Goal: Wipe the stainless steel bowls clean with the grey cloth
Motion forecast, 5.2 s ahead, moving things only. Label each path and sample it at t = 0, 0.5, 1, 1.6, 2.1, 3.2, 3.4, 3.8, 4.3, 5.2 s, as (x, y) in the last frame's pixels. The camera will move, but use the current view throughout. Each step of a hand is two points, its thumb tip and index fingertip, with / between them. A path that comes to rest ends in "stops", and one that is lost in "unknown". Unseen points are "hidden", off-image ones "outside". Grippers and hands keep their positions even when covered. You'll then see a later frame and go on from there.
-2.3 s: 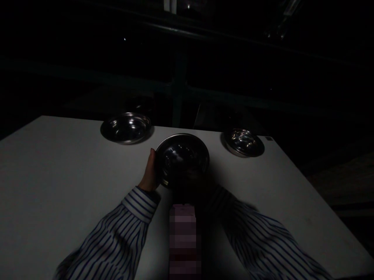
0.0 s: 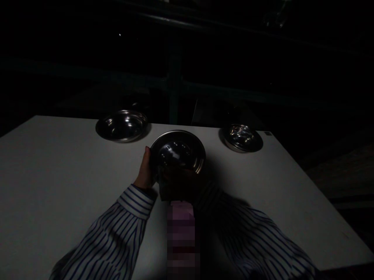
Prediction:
grey cloth: (168, 186) (181, 183) (174, 182) (165, 180) (179, 183) (184, 182) (167, 181) (183, 183) stops
right hand: (168, 182)/(162, 176) (178, 177)/(170, 172) unknown

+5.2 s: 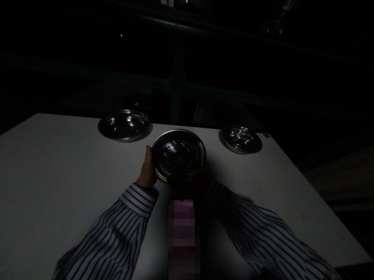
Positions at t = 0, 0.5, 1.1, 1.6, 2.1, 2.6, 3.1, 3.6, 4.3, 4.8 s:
grey cloth: (181, 183) (185, 181) (205, 167) (195, 172) (182, 178) (187, 171) (191, 171) (180, 176) (184, 171) (171, 183)
right hand: (174, 180)/(167, 177) (178, 177)/(170, 175) (192, 176)/(188, 174) (186, 179)/(183, 178) (176, 179)/(169, 173) (180, 179)/(176, 175) (183, 179)/(183, 179) (176, 180)/(171, 173) (179, 179)/(173, 172) (169, 178)/(163, 170)

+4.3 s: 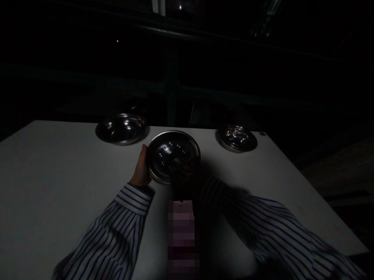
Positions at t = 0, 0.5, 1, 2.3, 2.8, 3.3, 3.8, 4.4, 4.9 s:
grey cloth: (182, 172) (169, 184) (181, 181) (164, 184) (164, 184) (164, 182) (157, 180) (152, 175) (190, 168)
right hand: (177, 179)/(171, 173) (167, 179)/(161, 171) (175, 179)/(171, 176) (162, 182)/(157, 174) (161, 183)/(158, 172) (163, 182)/(159, 172) (155, 184)/(154, 171) (150, 183)/(149, 168) (179, 175)/(176, 174)

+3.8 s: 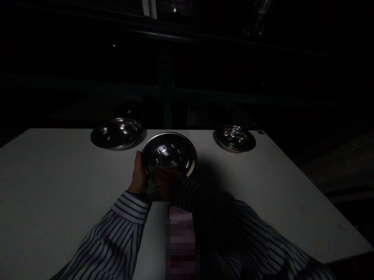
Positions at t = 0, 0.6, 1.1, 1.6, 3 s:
grey cloth: (155, 185) (150, 180) (188, 172) (189, 172) hidden
left hand: (140, 150)/(157, 151) (139, 151)/(160, 151) (135, 151)/(152, 146) (135, 151)/(152, 146) (138, 148)/(158, 149)
right hand: (153, 190)/(152, 176) (147, 189)/(147, 173) (177, 179)/(174, 178) (177, 182)/(173, 179) unknown

